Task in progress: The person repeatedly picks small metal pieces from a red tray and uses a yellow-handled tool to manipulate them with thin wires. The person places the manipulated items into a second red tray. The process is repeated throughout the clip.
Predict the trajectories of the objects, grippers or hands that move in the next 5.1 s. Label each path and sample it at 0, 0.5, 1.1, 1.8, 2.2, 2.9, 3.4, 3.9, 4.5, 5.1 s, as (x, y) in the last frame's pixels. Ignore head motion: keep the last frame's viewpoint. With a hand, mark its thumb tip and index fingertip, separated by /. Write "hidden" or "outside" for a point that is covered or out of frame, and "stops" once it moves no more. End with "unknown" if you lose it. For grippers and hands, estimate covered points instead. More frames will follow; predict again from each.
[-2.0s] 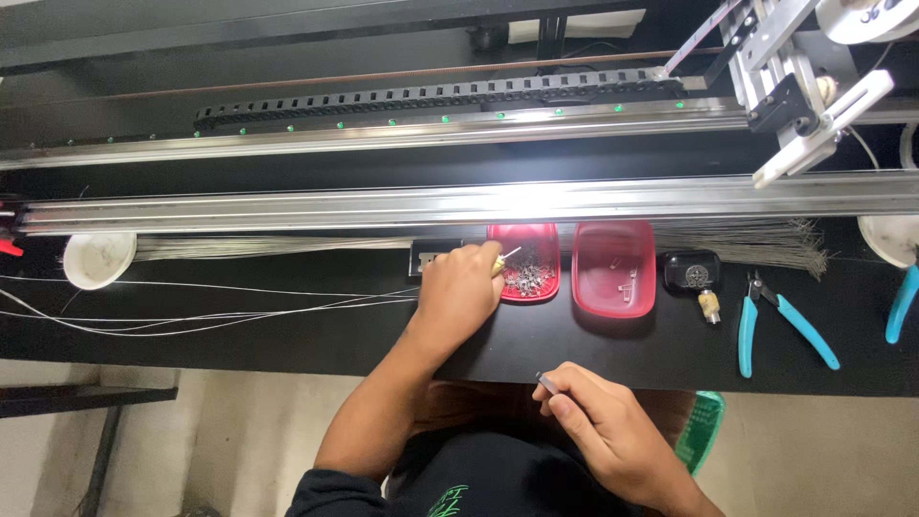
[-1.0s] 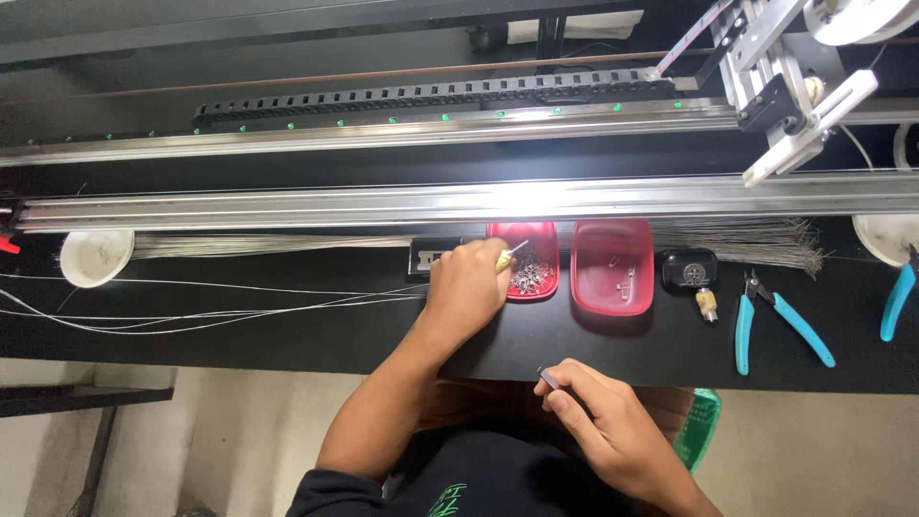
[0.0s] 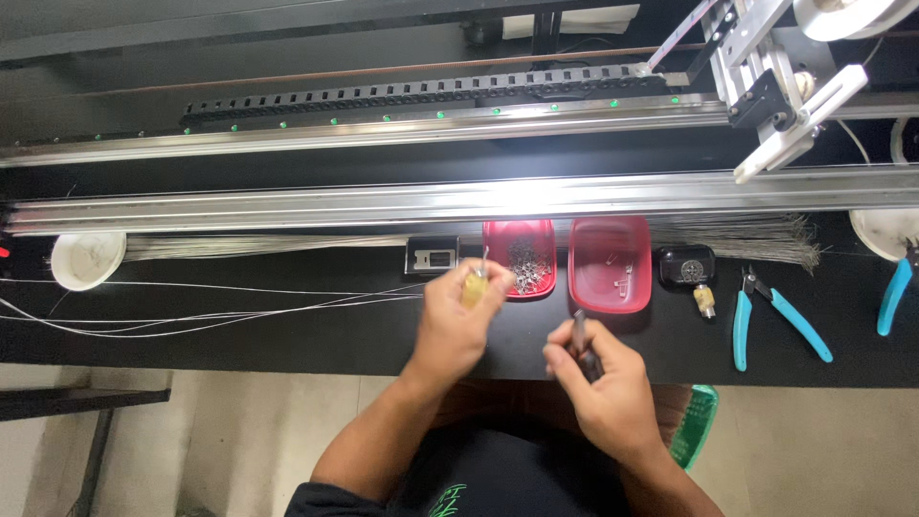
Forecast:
yellow-handled pin tool: (475, 286) (484, 333) (498, 343) (507, 360) (507, 362) (491, 349) (499, 353) (503, 356) (494, 346) (508, 286)
dark-handled flat-nose pliers: (583, 349) (587, 335) (590, 332) (609, 343) (600, 345) (559, 350) (540, 352) (544, 356) (566, 345) (607, 360)
small metal piece: hidden (533, 325) (544, 330) (559, 343) (552, 349) (521, 330) (530, 340) (537, 343) (530, 330) hidden
left hand: (510, 280)/(511, 290) (520, 323)/(522, 331) (527, 330)/(530, 332) (530, 360)/(547, 345) (535, 362)/(549, 347) (514, 342)/(527, 327) (519, 347)/(532, 335) (522, 353)/(534, 336) (518, 340)/(529, 325) (562, 298)/(584, 270)
right hand: (545, 357)/(548, 358) (546, 338)/(548, 334) (554, 332)/(553, 331) (569, 343)/(570, 342) (557, 348)/(556, 346) (555, 365)/(541, 328) (546, 363)/(532, 353) (550, 363)/(548, 385) (571, 358)/(547, 361) (591, 365)/(586, 360)

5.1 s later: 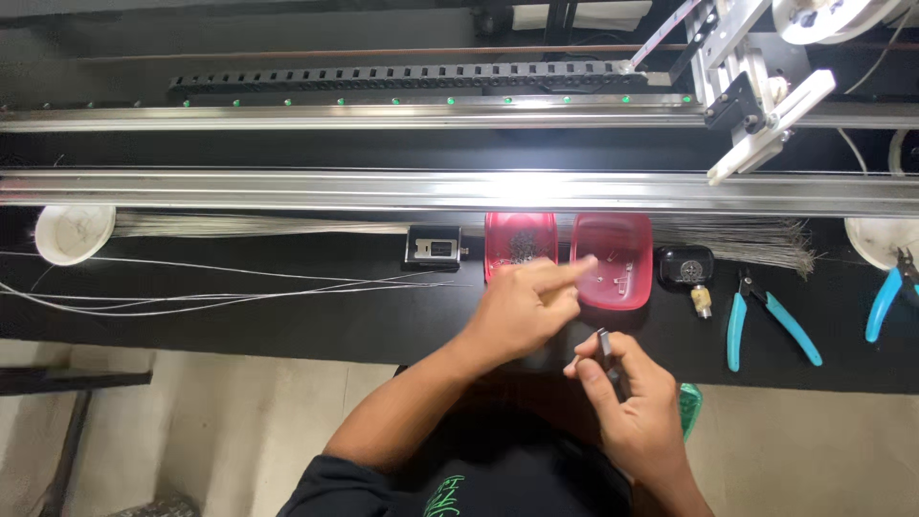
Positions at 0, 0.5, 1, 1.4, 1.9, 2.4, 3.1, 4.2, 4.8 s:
yellow-handled pin tool: (508, 279) (515, 245) (477, 262) (486, 319) (497, 355) (502, 347) (487, 342) stops
dark-handled flat-nose pliers: (607, 355) (593, 363) (599, 351) (577, 321) (600, 333) (584, 334) (538, 335) (534, 332) (541, 339)
small metal piece: hidden hidden hidden (532, 314) (548, 335) (533, 334) (525, 323) stops
left hand: (562, 292)/(585, 263) (513, 251)/(504, 255) (510, 259)/(510, 261) (522, 309)/(525, 313) (522, 355)/(539, 334) (523, 344)/(538, 327) (509, 332)/(524, 321) (513, 331)/(525, 319) (517, 340)/(527, 324)
right hand: (591, 360)/(585, 354) (569, 369)/(568, 365) (560, 350)/(563, 354) (534, 321)/(537, 314) (561, 332)/(559, 328) (541, 341)/(563, 287) (544, 346)/(529, 329) (543, 345)/(525, 337) (547, 349)/(532, 358)

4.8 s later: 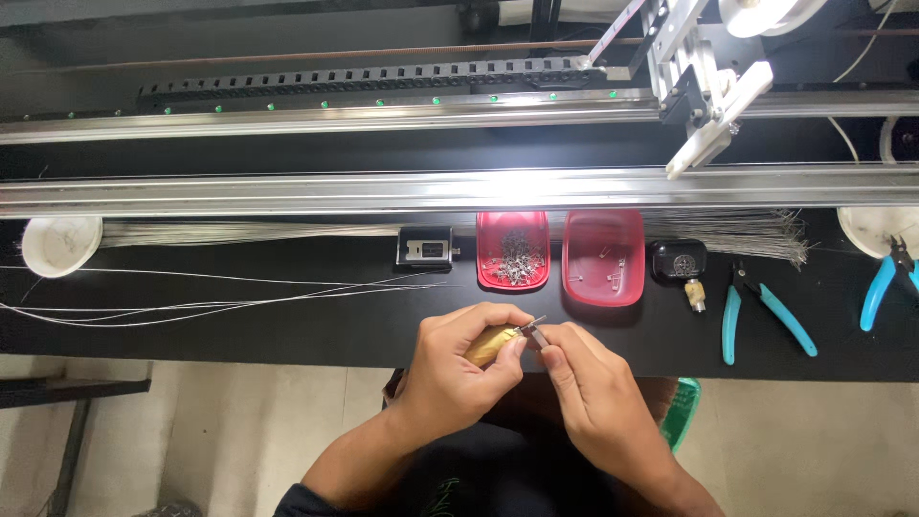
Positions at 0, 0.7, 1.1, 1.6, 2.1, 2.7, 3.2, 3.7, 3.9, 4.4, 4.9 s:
yellow-handled pin tool: (494, 343) (492, 322) (512, 301) (538, 296) (549, 280) (494, 260) (471, 254) (501, 321) (504, 330) (497, 302) (581, 353)
dark-handled flat-nose pliers: (541, 339) (589, 332) (606, 336) (596, 341) (591, 353) (587, 366) (578, 367) (608, 352) (600, 376) (622, 322) (691, 339)
small metal piece: (528, 329) (529, 318) (547, 295) (550, 296) hidden hidden hidden hidden hidden hidden hidden
small metal piece: hidden hidden hidden hidden hidden hidden hidden (550, 328) (553, 340) (576, 335) (573, 331)
left hand: (518, 341)/(528, 324) (517, 322)/(530, 311) (535, 303)/(546, 300) (540, 296)/(546, 297) (558, 282)/(581, 259) (501, 264)/(493, 262) (498, 256)/(497, 253) (538, 328)/(539, 325) (544, 336)/(541, 344) (531, 306)/(534, 298) (573, 350)/(573, 350)
right hand: (548, 348)/(533, 358) (596, 342)/(567, 349) (609, 346)/(587, 351) (595, 354)/(577, 354) (583, 364)/(570, 360) (575, 378)/(564, 370) (564, 378)/(557, 370) (557, 345)/(564, 332) (554, 349)/(567, 342) (589, 312)/(593, 312) (656, 316)/(663, 318)

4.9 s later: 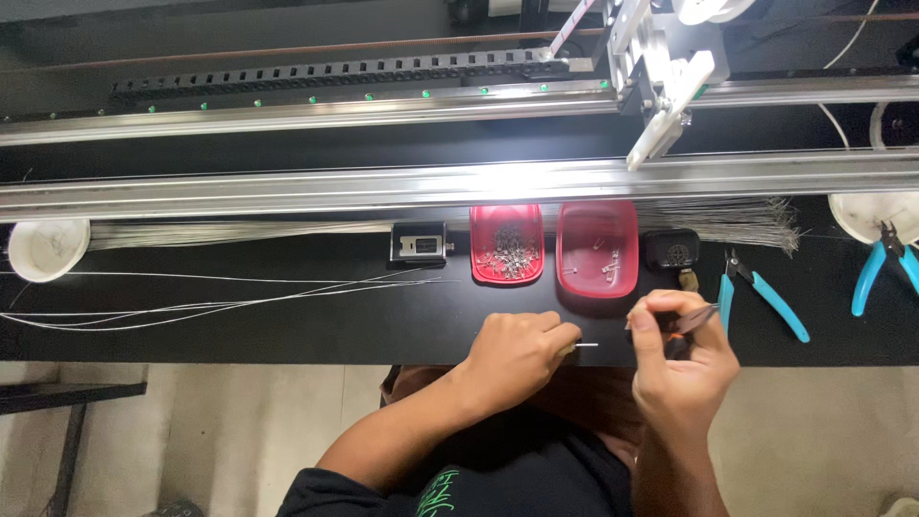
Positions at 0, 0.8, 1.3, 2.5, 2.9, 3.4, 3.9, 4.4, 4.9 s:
yellow-handled pin tool: (573, 345) (516, 332) (511, 351) (498, 338) (496, 338) (493, 338) (497, 341) (496, 341) (504, 314)
dark-handled flat-nose pliers: (681, 329) (602, 323) (615, 329) (548, 329) (552, 331) (535, 331) (539, 337) (544, 334) (612, 328)
small metal piece: (563, 323) (557, 316) (565, 325) (538, 320) (533, 321) (526, 321) (531, 329) (535, 324) (542, 311)
left hand: (565, 342)/(565, 342) (551, 325)/(551, 312) (541, 351)/(556, 327) (523, 330)/(536, 317) (520, 332)/(540, 315) (513, 330)/(523, 317) (520, 338)/(529, 324) (521, 339)/(530, 321) (527, 314)/(540, 302)
right hand: (646, 307)/(653, 309) (564, 325)/(558, 316) (582, 325)/(575, 327) (553, 342)/(537, 329) (559, 345)/(537, 335) (543, 341)/(524, 329) (548, 344)/(533, 348) (551, 344)/(537, 361) (620, 333)/(586, 338)

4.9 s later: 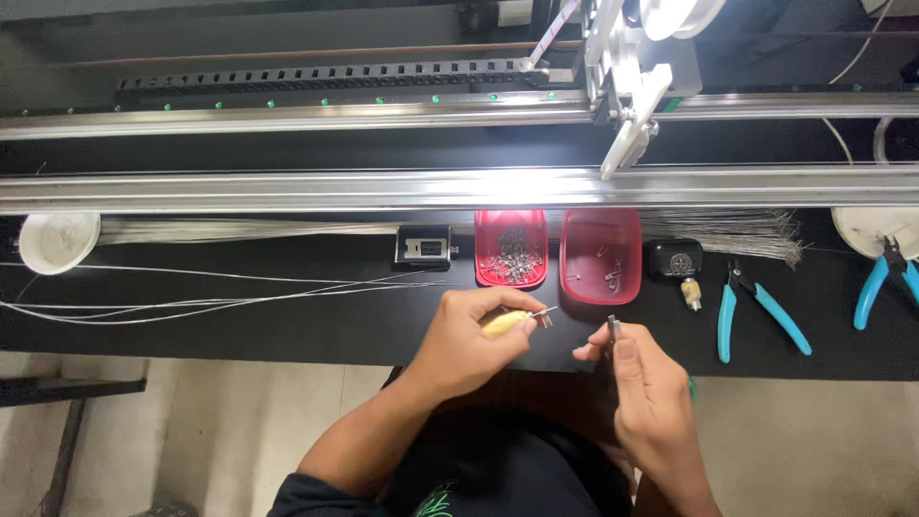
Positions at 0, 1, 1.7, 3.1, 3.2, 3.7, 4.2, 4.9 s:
yellow-handled pin tool: (507, 322) (502, 271) (500, 314) (493, 353) (507, 353) (490, 347) (494, 346) (502, 349)
dark-handled flat-nose pliers: (613, 336) (595, 338) (591, 341) (546, 344) (548, 345) (539, 343) (534, 343) (546, 345)
left hand: (529, 322)/(542, 310) (504, 278)/(508, 268) (536, 318)/(534, 316) (517, 348)/(531, 334) (513, 347)/(531, 330) (512, 339)/(523, 328) (515, 340)/(527, 329) (522, 349)/(529, 332)
right hand: (621, 342)/(587, 346) (605, 347)/(577, 354) (546, 330)/(551, 330) (552, 358)/(536, 345) (554, 358)/(536, 342) (547, 355)/(530, 344) (543, 356)/(531, 351) (551, 354)/(533, 365)

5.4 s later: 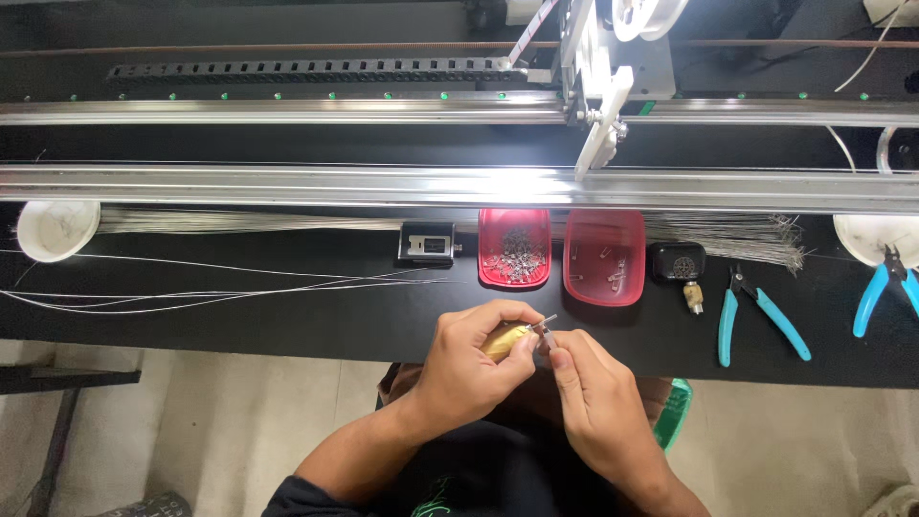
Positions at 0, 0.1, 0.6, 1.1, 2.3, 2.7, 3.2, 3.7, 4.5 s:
yellow-handled pin tool: (508, 340) (510, 341) (503, 332) (512, 335) (529, 291) (502, 257) (492, 274) (516, 336) (513, 345)
dark-handled flat-nose pliers: (550, 342) (547, 339) (559, 345) (593, 344) (582, 335) (570, 346) (579, 352) (606, 338) (585, 341)
small metal piece: (541, 329) (542, 328) (539, 326) (552, 335) (574, 276) hidden hidden hidden hidden
left hand: (528, 338)/(538, 320) (529, 340)/(539, 321) (526, 332)/(536, 315) (535, 338)/(548, 330) (533, 296)/(560, 274) (510, 264)/(514, 249) (523, 271)/(521, 270) (554, 337)/(556, 317) (537, 348)/(552, 327)
right hand: (558, 352)/(540, 357) (555, 352)/(541, 357) (566, 355)/(549, 358) (579, 352)/(566, 344) (589, 346)/(564, 348) (571, 356)/(553, 359) (565, 358)/(555, 357) (571, 336)/(566, 330) (555, 358)/(565, 300)

